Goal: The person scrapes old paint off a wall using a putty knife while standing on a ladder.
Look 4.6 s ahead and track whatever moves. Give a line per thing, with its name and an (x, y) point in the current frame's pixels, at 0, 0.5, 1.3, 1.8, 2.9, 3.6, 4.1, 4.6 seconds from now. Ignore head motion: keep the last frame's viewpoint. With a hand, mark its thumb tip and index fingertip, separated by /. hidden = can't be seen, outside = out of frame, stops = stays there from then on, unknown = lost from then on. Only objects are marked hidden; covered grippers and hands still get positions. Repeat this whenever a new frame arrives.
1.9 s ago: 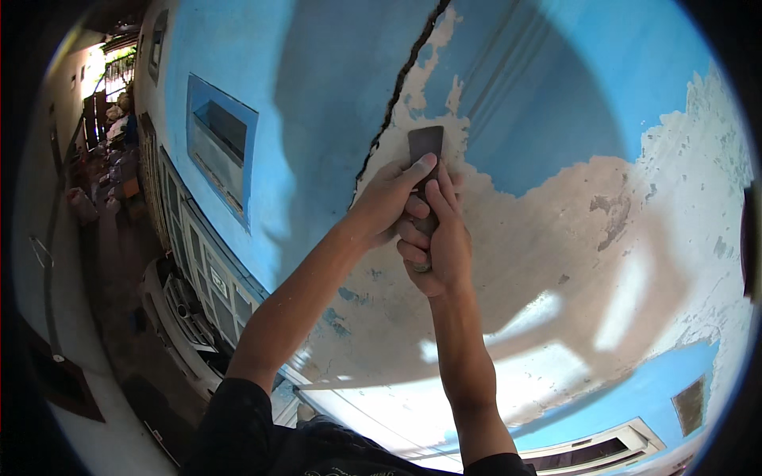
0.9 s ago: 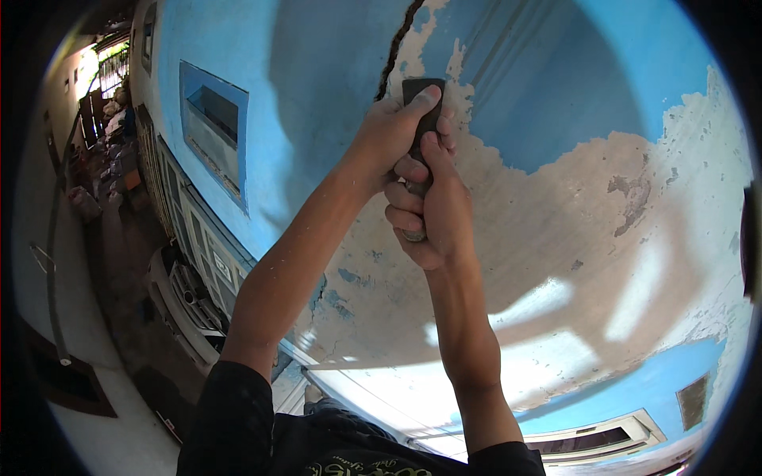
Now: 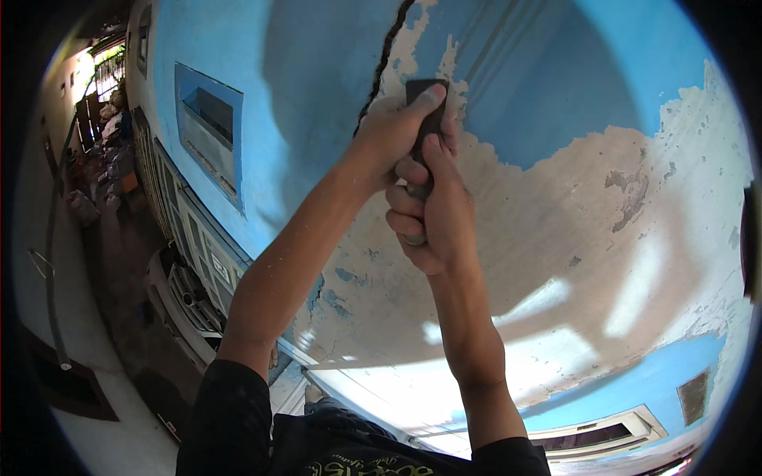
metal putty knife: (423, 143) (427, 155) (445, 164) (455, 169) (447, 151) (455, 137) (494, 252) (490, 291)
left hand: (444, 82)/(449, 114) (424, 113)/(440, 138) (416, 169)/(435, 145) (424, 229)/(434, 228) (425, 221)/(438, 116) (432, 201)/(453, 167) (361, 273)/(375, 283) (404, 298)/(417, 307)
right hand: (435, 136)/(417, 133) (438, 152)/(427, 138) unknown

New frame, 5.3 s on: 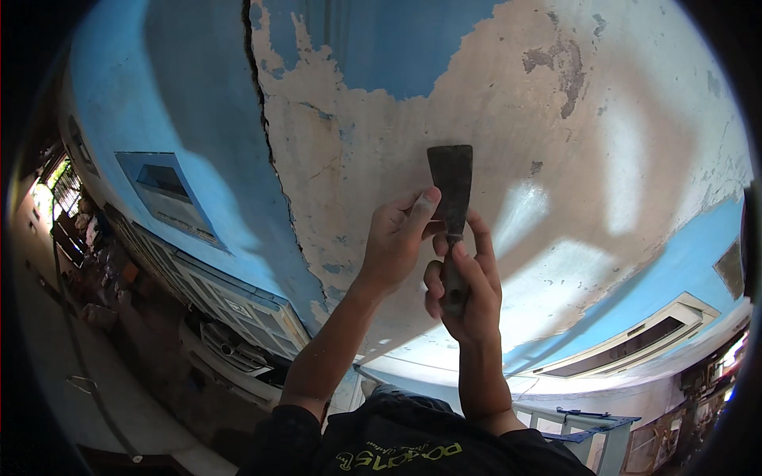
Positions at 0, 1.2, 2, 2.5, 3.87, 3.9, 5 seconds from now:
metal putty knife: (454, 224) (440, 165) (443, 174) (443, 167) (454, 161) (454, 163) (460, 155)
left hand: (431, 193)/(451, 206) (469, 208)/(425, 145) (468, 196)/(437, 141) (469, 195)/(439, 138) (485, 181)/(452, 125) (485, 184)/(452, 127) (477, 152)/(464, 114)
right hand: (465, 241)/(460, 206) (452, 178)/(453, 143) (464, 188)/(456, 148) (467, 186)/(459, 145) (480, 179)/(471, 139) (481, 181)/(471, 142) (479, 177)/(475, 136)

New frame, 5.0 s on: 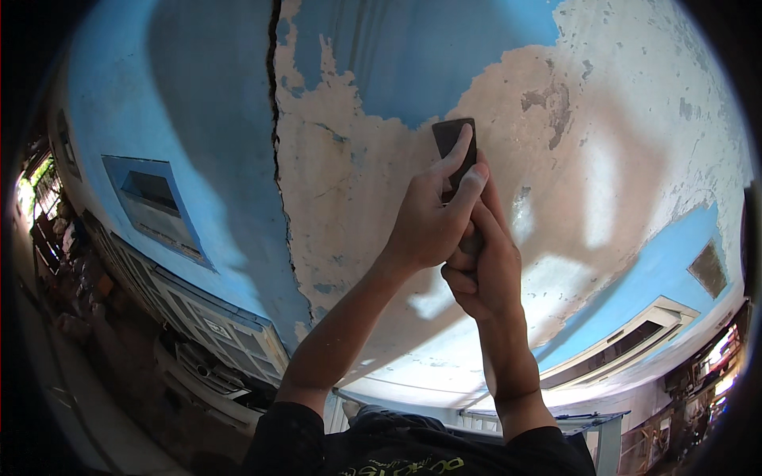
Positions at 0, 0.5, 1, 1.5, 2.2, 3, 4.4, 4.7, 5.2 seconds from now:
metal putty knife: (462, 181) (456, 173) (466, 187) (461, 177) (469, 183) (441, 169) (440, 190) (438, 187) (437, 181)
left hand: (480, 179)/(465, 144) (459, 175)/(458, 136) (461, 179)/(438, 144) (455, 164)/(472, 191) (457, 162)/(471, 191) (434, 156)/(448, 186) (424, 183)/(434, 212) (424, 181)/(434, 210) (427, 177)/(432, 206)
right hand: (480, 201)/(474, 164) (470, 196)/(465, 160) (479, 201)/(474, 165) (480, 198)/(474, 162) (482, 187)/(477, 153) (453, 193)/(454, 158) (452, 204)/(450, 172) stops

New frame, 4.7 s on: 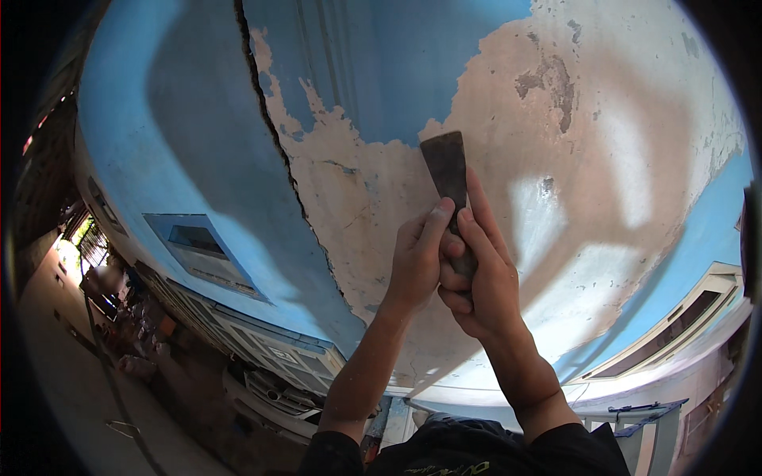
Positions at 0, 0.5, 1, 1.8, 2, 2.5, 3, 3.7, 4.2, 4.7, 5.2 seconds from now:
metal putty knife: (454, 200) (451, 194) (439, 201) (437, 211) (427, 194) (445, 208) (447, 194) (453, 195) (453, 195) (436, 191) (435, 205)
left hand: (438, 197)/(455, 223) (440, 192)/(450, 221) (432, 189)/(447, 215) (430, 195)/(444, 222) (422, 182)/(434, 209) (433, 183)/(442, 212) (439, 174)/(455, 209) (446, 167)/(471, 195) (443, 168)/(468, 199) (429, 167)/(449, 199) (426, 175)/(443, 204)
right hand: (468, 212)/(460, 176) (465, 216)/(461, 178) (457, 219)/(453, 181) (452, 227)/(451, 189) (446, 215)/(442, 179) (455, 220)/(453, 182) (461, 211)/(458, 170) (469, 207)/(469, 168) (467, 211)/(466, 173) (451, 207)/(451, 169) (448, 219)/(446, 181)

